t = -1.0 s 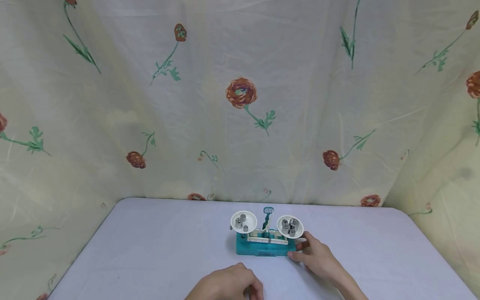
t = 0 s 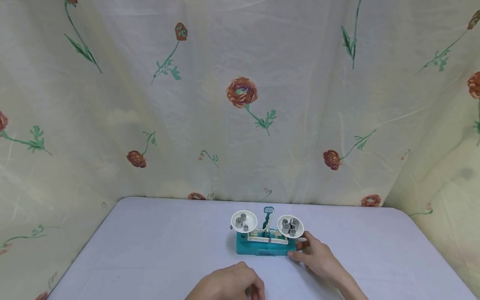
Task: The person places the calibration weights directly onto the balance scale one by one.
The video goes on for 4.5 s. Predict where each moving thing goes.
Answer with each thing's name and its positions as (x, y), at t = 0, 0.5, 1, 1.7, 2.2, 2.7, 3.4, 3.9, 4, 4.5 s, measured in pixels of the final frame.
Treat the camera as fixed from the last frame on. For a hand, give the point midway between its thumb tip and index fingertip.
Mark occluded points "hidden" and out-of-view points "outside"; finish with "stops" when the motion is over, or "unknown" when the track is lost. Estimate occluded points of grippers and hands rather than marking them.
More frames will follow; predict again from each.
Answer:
small metal calibration weight: hidden (261, 296) (262, 283) (265, 268) (261, 245) (252, 230) (250, 223) (248, 222) (248, 221) hidden
left hand: (264, 295) (266, 286) (268, 276) (269, 261) (266, 241) (259, 225) (257, 220) stops

